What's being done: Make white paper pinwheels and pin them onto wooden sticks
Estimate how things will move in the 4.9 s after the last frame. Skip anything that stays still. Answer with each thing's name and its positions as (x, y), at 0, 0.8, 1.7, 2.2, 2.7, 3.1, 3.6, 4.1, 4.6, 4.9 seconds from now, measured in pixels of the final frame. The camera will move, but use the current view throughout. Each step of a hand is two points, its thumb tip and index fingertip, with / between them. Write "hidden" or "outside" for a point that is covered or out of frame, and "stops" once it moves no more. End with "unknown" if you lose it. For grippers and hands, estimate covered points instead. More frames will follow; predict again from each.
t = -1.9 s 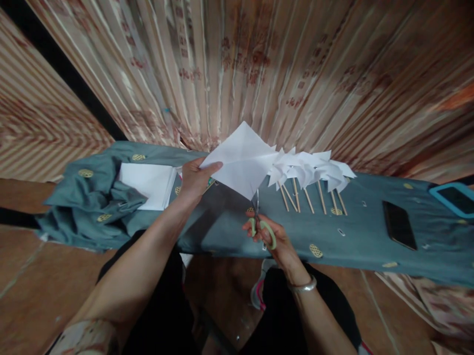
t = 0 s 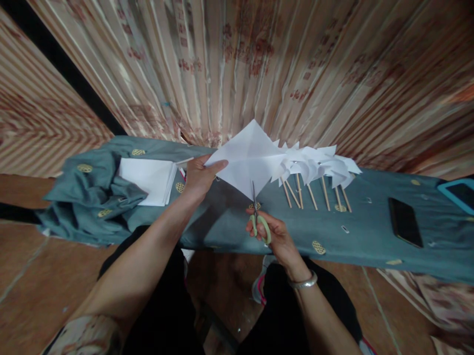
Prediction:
creased white paper square: (251, 158) (251, 158) (250, 159) (251, 163) (252, 164) (252, 165) (253, 166) stops
left hand: (229, 162)/(226, 159) (228, 162)/(226, 160) (228, 163)/(226, 161) (231, 166)/(229, 163) (234, 168)/(230, 166) (234, 168)/(230, 166) (235, 169)/(230, 166) (237, 170)/(231, 167) stops

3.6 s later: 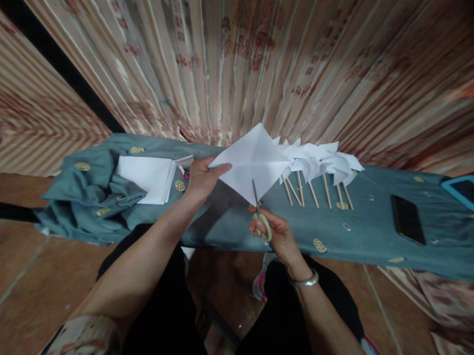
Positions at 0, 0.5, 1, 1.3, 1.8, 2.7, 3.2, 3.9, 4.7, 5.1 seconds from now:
creased white paper square: (253, 163) (254, 164) (254, 165) (255, 166) stops
right hand: (254, 219)/(248, 211) (254, 220)/(248, 212) (254, 220)/(248, 212) (255, 219)/(249, 212) (255, 219)/(251, 215) (256, 218)/(251, 216) (256, 218)/(256, 224) (257, 218)/(255, 225) (257, 218)/(253, 221) (256, 220)/(251, 217)

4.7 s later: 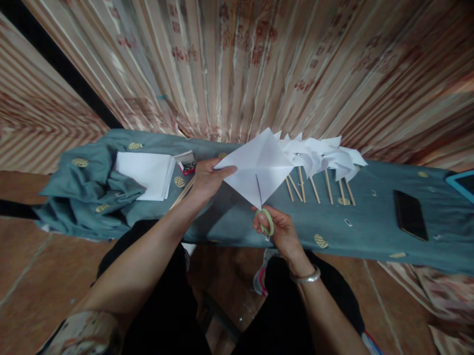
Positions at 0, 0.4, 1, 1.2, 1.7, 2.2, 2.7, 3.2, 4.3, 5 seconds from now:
creased white paper square: (257, 167) (256, 164) (242, 155) (246, 164) (255, 197) (255, 206) (270, 194) (284, 174) (251, 157) (247, 165)
green-handled scissors: (262, 209) (260, 209) (274, 204) (292, 199) (292, 199) (295, 199) (308, 196) (313, 191) (279, 176) (275, 185)
left hand: (239, 168)/(235, 166) (237, 165)/(233, 163) (223, 158)/(219, 155) (226, 164)/(224, 160) (239, 189)/(240, 180) (241, 196)/(243, 188) (244, 177)/(248, 181) (274, 232)/(269, 197) (244, 188)/(249, 180) (246, 183)/(241, 180)
right hand: (258, 213)/(253, 217) (256, 215)/(251, 213) (271, 211)/(264, 206) (285, 203)/(281, 198) (279, 205)/(287, 193) (281, 206)/(290, 194) (289, 205)/(297, 196) (293, 193)/(299, 191) (263, 180)/(269, 187) (258, 191)/(265, 191)

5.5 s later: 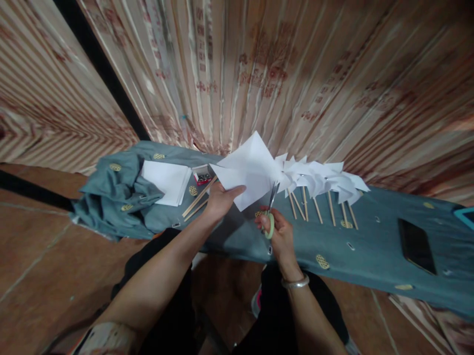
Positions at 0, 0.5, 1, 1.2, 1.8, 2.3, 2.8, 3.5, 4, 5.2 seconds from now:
creased white paper square: (247, 171) (237, 161) (242, 164) (242, 165) (241, 165) (240, 165) (240, 167) (245, 171) (247, 173) (250, 177)
green-handled scissors: (270, 211) (248, 226) (247, 223) (246, 222) (246, 222) (246, 221) (247, 221) (249, 220) stops
left hand: (248, 188)/(243, 183) (240, 180)/(234, 172) (244, 185)/(237, 176) (245, 185)/(238, 177) (244, 186)/(238, 178) (244, 186)/(238, 178) (240, 184)/(239, 183) (244, 190)/(241, 188) (245, 192)/(243, 191) (247, 197)/(245, 194)
right hand: (259, 216)/(260, 209) (239, 234)/(238, 224) (239, 232)/(235, 225) (238, 232)/(235, 225) (237, 232)/(235, 224) (236, 233)/(235, 224) (236, 232)/(237, 223) (238, 229)/(238, 222) (239, 229)/(240, 221) (241, 226)/(241, 221)

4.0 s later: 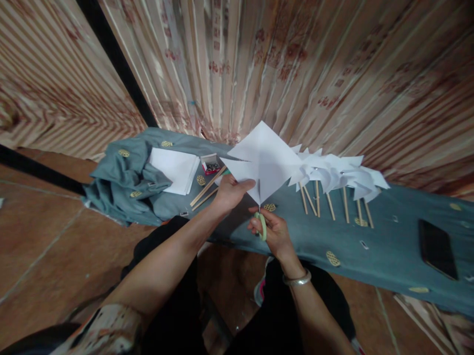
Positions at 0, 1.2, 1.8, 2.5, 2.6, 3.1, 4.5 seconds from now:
creased white paper square: (260, 162) (263, 167) (264, 169) (265, 171) (265, 171) (266, 172) (252, 164)
green-handled scissors: (261, 211) (263, 212) (264, 211) (265, 212) (265, 212) (266, 212) (290, 223)
left hand: (257, 183)/(255, 181) (259, 187)/(257, 184) (261, 190)/(258, 187) (262, 191)/(258, 191) (262, 191)/(258, 191) (262, 192)/(258, 192) (248, 183)/(247, 176)
right hand: (249, 220)/(249, 212) (251, 218)/(250, 212) (253, 216)/(251, 212) (253, 216)/(252, 213) (252, 216)/(252, 213) (253, 215)/(253, 217) (289, 229)/(276, 225)

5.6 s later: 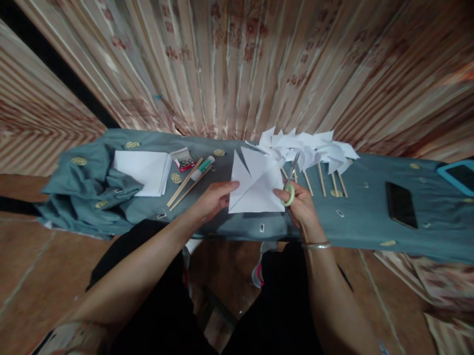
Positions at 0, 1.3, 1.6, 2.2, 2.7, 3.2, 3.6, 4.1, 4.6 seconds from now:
creased white paper square: (256, 181) (228, 142) (231, 146) (237, 152) (238, 153) (236, 151) (236, 152) (240, 156) (239, 156)
green-handled scissors: (291, 180) (256, 200) (252, 204) stops
left hand: (239, 186)/(243, 189) (233, 166)/(229, 167) (234, 170)/(230, 169) (237, 174)/(233, 176) (237, 175)/(232, 176) (236, 175)/(233, 173) (236, 175)/(233, 173) (240, 178)/(237, 173) (240, 179)/(237, 173)
right hand: (273, 192)/(277, 185) (254, 206)/(243, 202) (248, 213)/(239, 209) stops

